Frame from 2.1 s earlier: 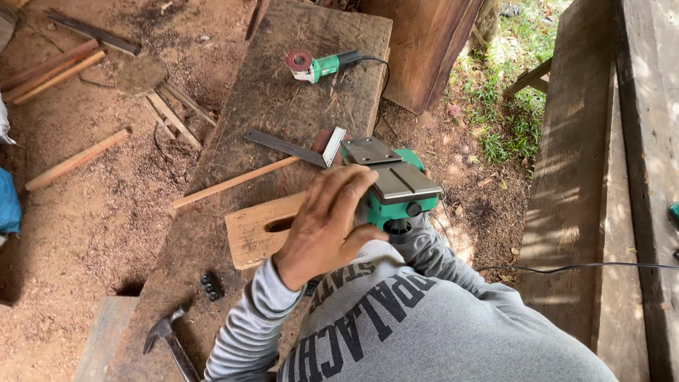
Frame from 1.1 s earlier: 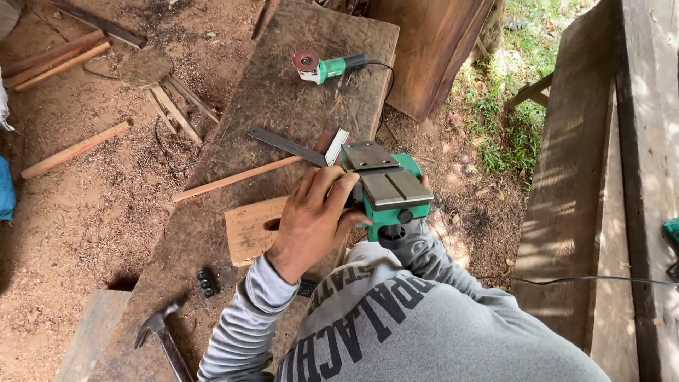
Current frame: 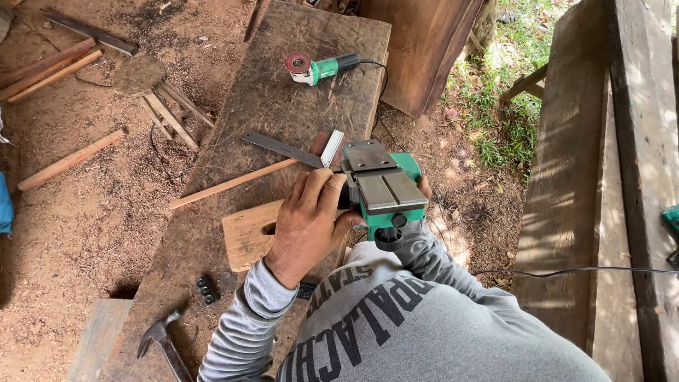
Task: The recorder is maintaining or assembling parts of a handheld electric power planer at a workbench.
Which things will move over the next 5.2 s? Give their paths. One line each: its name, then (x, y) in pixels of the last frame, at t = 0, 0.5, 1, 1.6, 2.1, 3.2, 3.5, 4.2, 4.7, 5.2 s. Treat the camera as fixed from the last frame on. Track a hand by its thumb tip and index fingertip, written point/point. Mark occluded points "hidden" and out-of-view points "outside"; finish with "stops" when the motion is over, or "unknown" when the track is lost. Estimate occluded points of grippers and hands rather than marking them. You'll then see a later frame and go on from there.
green electric planer: (382, 188) (360, 167) (343, 173) (340, 211) (333, 219) (335, 215) stops
metal T-handle socket wrench: hidden (307, 291) (307, 291) (307, 291) (307, 291) (316, 253) (334, 210) (331, 208) (327, 205) (323, 203)
left hand: (366, 220)/(342, 173) (333, 247)/(310, 211) (289, 200)/(291, 214) (297, 221)/(289, 210) (274, 315)/(270, 319) (321, 261)/(333, 256) (329, 222)/(339, 215) (327, 217)/(336, 207) (322, 209)/(337, 208) (322, 210)/(336, 202)
right hand: (436, 198)/(420, 161) (417, 176)/(396, 155) (410, 167)/(385, 149) (412, 215)/(402, 216) (348, 179)/(333, 172) (315, 188)/(308, 191) (318, 184)/(310, 186) stops

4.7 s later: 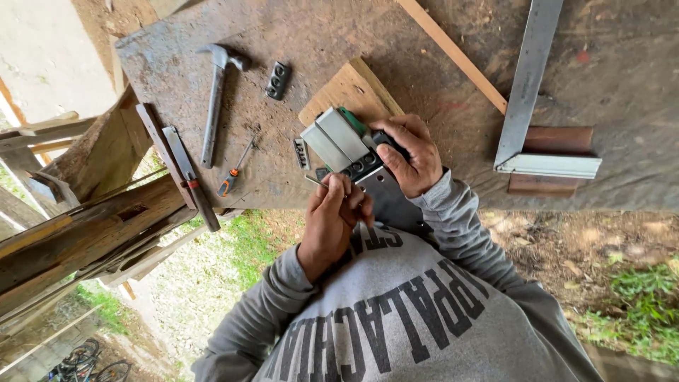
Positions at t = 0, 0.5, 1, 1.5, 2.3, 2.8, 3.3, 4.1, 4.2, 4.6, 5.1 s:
green electric planer: (363, 164) (361, 164) (357, 161) (359, 166) (358, 160) (360, 156) (358, 164) (363, 174) (363, 175) (361, 173) (358, 179)
metal T-handle socket wrench: (329, 187) (331, 180) (353, 188) (346, 179) (361, 187) (379, 169) (376, 179) (327, 214) (334, 210) (342, 205) (320, 200)
left hand: (333, 173)/(343, 190) (333, 170)/(350, 188) (338, 172)/(357, 186) (353, 171)/(355, 195) (345, 169)/(365, 185) (388, 177)/(383, 179) (362, 185)/(383, 202) (315, 198)/(334, 211) (327, 197)/(344, 212) (337, 193)/(351, 204) (329, 183)/(339, 207)
right hand: (381, 147)/(378, 124) (380, 149)/(377, 122) (381, 150)/(377, 125) (381, 153)/(376, 129) (383, 157)/(380, 132) (387, 152)/(383, 128) (386, 156)/(382, 131) (380, 152)/(376, 128) (379, 151)/(375, 128) (377, 152)/(373, 128) (375, 161)/(371, 137)

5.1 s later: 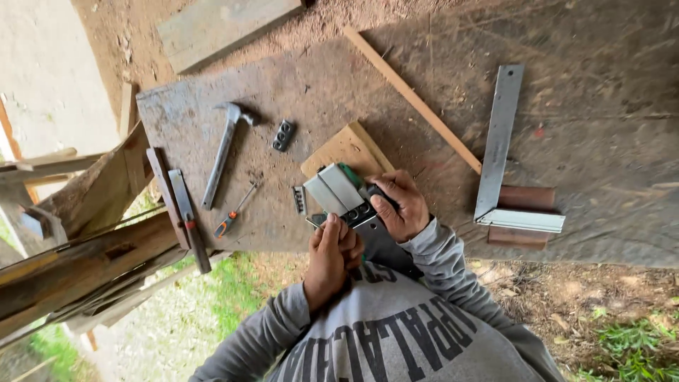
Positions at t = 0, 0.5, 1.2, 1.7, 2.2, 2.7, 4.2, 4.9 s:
green electric planer: (356, 212) (357, 215) (358, 202) (356, 196) (358, 193) (359, 194) (360, 182) (347, 198)
metal T-handle socket wrench: (321, 226) (316, 237) (324, 215) (331, 210) (345, 210) (343, 205) (357, 190) (285, 225)
left hand: (330, 212)/(337, 235) (316, 223)/(337, 250) (325, 202)/(342, 234) (323, 194)/(343, 218) (339, 195)/(356, 218) (355, 202)/(351, 229) (365, 188)/(362, 216) (321, 231)/(326, 239)
right hand: (375, 197)/(373, 176) (378, 200)/(374, 179) (379, 184)/(378, 165) (376, 185)/(376, 167) (380, 186)/(379, 167) (381, 187)/(378, 167) (384, 186)/(384, 165) (368, 182)/(369, 161)

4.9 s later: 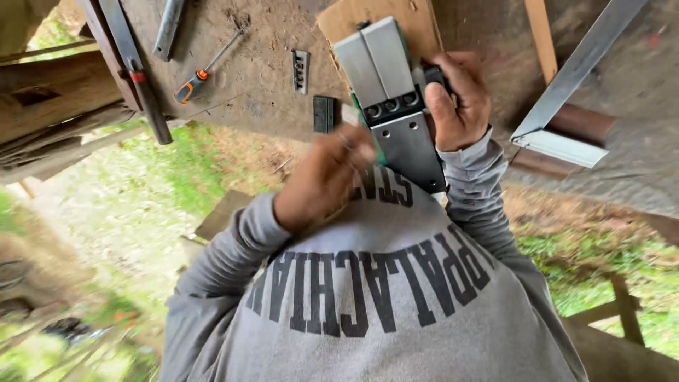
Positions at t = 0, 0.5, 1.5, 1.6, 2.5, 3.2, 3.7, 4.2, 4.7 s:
green electric planer: (390, 106) (349, 114) stops
metal T-handle socket wrench: (348, 144) (232, 106) (222, 97) stops
orange and black screwdriver: (202, 74) (202, 74) (202, 74) (202, 74) (202, 74) (202, 74) (202, 74) (202, 74) (213, 91)
slotted metal planer blade: (300, 71) (300, 71) (316, 102) (318, 101) (328, 116) (324, 115) stops
black blade-setting gauge block: (325, 114) (325, 114) (331, 105) (330, 105) (313, 123) (309, 121) (305, 121) stops
left hand: (370, 151)/(369, 161) (256, 110)/(234, 88) (297, 139)/(287, 88) (293, 131)/(289, 83) (293, 116)/(306, 96) (287, 129)/(286, 100) (230, 92)/(215, 80) (224, 104)/(211, 94) (209, 95)/(190, 82)
right hand: (431, 87)/(433, 55) (387, 123)/(409, 95) (323, 128)/(329, 90) (319, 127)/(329, 93) (307, 126)/(293, 114) (298, 126)/(295, 118) stops

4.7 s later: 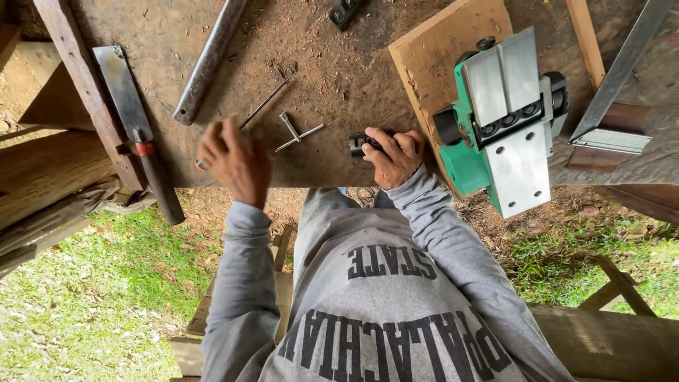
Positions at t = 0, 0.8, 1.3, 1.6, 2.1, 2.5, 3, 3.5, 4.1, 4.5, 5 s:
orange and black screwdriver: (240, 128) (275, 173) (365, 169) (380, 165) (393, 166) (423, 168) (476, 166) (434, 173) (421, 181) (439, 175) (420, 180)
left hand: (253, 131)/(235, 118) (251, 221)/(233, 212) (325, 211)/(307, 201) (332, 203)/(315, 195) (334, 200)/(317, 194) (350, 219)/(359, 203) (375, 215)/(385, 193) (347, 188)/(342, 167) (354, 212)/(342, 180) (353, 210)/(366, 170) (355, 200)/(342, 168)

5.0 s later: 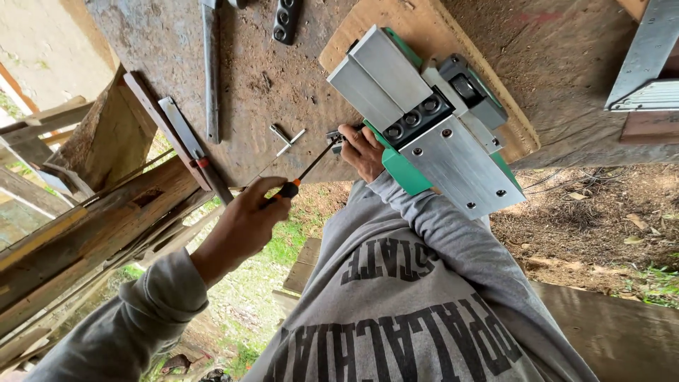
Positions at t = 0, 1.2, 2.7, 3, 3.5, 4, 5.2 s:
orange and black screwdriver: (296, 183) (293, 180) (296, 181) (295, 178) (299, 173) (312, 192) (304, 173)
left hand: (288, 203)/(285, 174) (283, 207)/(285, 179) (281, 211)/(290, 182) (284, 201)/(288, 177) (282, 209)/(297, 180) (307, 226)/(310, 194) (291, 197)/(292, 168)

